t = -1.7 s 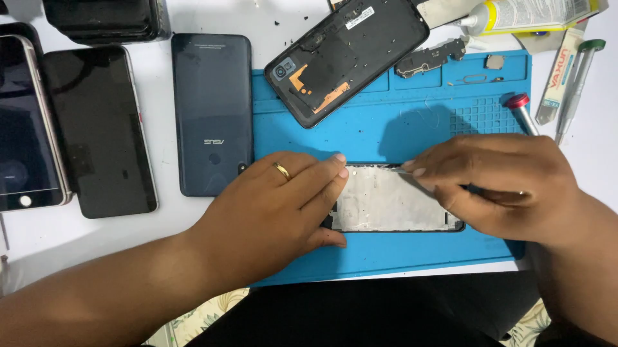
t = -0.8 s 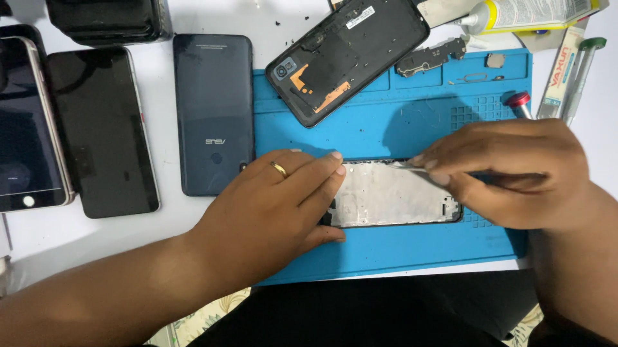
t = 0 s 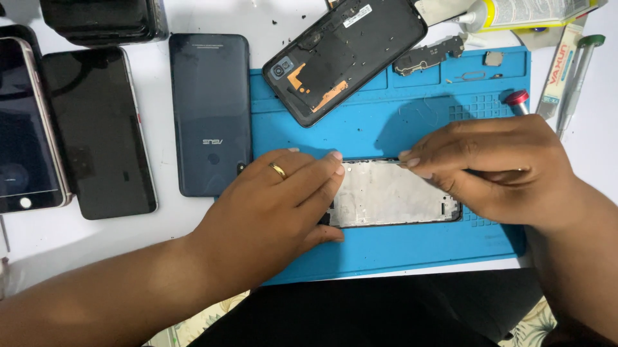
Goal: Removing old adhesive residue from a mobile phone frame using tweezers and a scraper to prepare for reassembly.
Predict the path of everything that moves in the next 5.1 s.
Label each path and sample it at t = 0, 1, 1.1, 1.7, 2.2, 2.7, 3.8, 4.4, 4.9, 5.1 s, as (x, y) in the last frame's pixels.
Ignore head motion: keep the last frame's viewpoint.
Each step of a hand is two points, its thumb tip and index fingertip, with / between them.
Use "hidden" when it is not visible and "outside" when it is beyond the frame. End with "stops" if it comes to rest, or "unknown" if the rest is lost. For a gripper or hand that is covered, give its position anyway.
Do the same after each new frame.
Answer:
metal tweezers: (465, 170) (460, 163) (463, 163) (471, 157) (465, 157) (451, 166) (461, 162) stops
right hand: (428, 175)/(413, 168) (426, 167)/(410, 162) (430, 167)/(413, 165) (431, 166)/(424, 158) (427, 165)/(416, 160) (429, 175)/(406, 171) (424, 173)/(411, 163) (420, 173)/(412, 161) (418, 167)/(405, 158) (424, 167)/(414, 160)

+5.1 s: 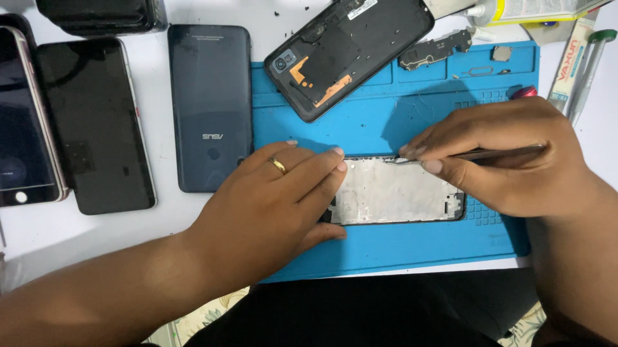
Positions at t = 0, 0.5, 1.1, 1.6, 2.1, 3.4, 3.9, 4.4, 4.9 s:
metal tweezers: (468, 155) (463, 163) (465, 160) (466, 157) (468, 156) (450, 163) (465, 152) (461, 162) (464, 159)
right hand: (429, 165)/(418, 158) (424, 166)/(413, 163) (424, 166)/(414, 161) (427, 164)/(415, 159) (425, 167)/(417, 160) (436, 171)/(412, 174) (418, 167)/(412, 159) stops

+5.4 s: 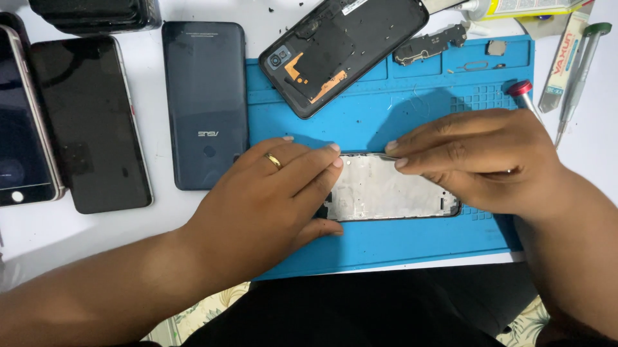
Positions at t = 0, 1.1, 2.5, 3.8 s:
metal tweezers: (444, 166) (463, 149) (462, 150) (464, 144)
right hand: (419, 169)/(401, 167) (421, 168)/(411, 156) (429, 163)/(413, 160) (423, 160)/(413, 149)

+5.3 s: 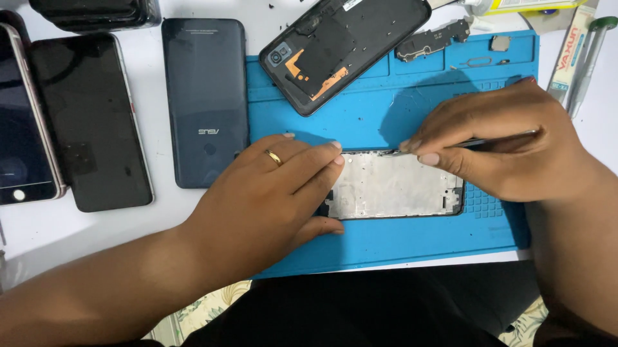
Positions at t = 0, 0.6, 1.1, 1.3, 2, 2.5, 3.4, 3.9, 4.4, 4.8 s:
metal tweezers: (465, 144) (454, 154) (457, 146) (453, 147) (438, 162) (454, 156) (448, 155) (446, 149) (432, 162) (450, 150)
right hand: (422, 163)/(415, 152) (431, 168)/(412, 169) (413, 162)/(408, 153) (411, 159)/(403, 153) (415, 166)/(394, 166) (404, 164)/(403, 157) (401, 168)/(398, 157) (399, 158)/(394, 153) (416, 177)/(392, 174) (402, 165)/(398, 154)

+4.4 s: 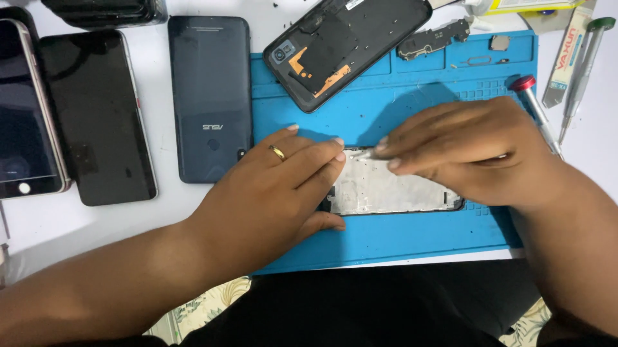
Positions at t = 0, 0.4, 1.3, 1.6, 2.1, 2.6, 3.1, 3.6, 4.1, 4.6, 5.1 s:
metal tweezers: (433, 156) (450, 145) (428, 151) (421, 160) (442, 142) (438, 145) (463, 142) (448, 139) (448, 147) stops
right hand: (417, 171)/(392, 168) (403, 159)/(399, 149) (403, 164)/(382, 159) (402, 180)/(380, 177) (394, 155)/(389, 148) (393, 156)/(381, 149) (406, 157)/(408, 147) (408, 150)/(406, 146) (405, 154)/(403, 156) stops

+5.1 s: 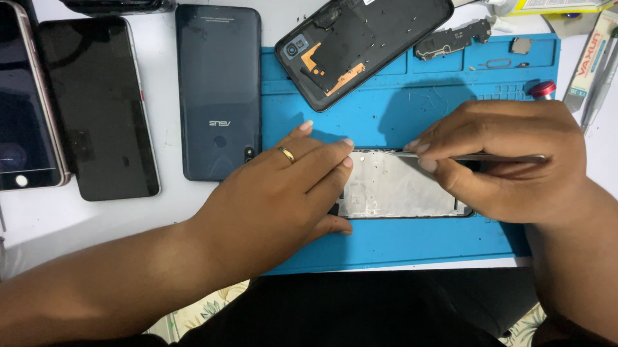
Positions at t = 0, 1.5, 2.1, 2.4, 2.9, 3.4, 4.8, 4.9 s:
metal tweezers: (471, 157) (470, 143) (467, 154) (445, 167) (448, 188) (466, 186) (481, 172) (452, 178)
right hand: (424, 157)/(422, 159) (420, 155)/(413, 150) (416, 157)/(412, 157) (417, 162)/(398, 174) (428, 192)/(405, 182) (447, 186)/(426, 180) (456, 170)/(428, 170) (432, 177)/(402, 176)

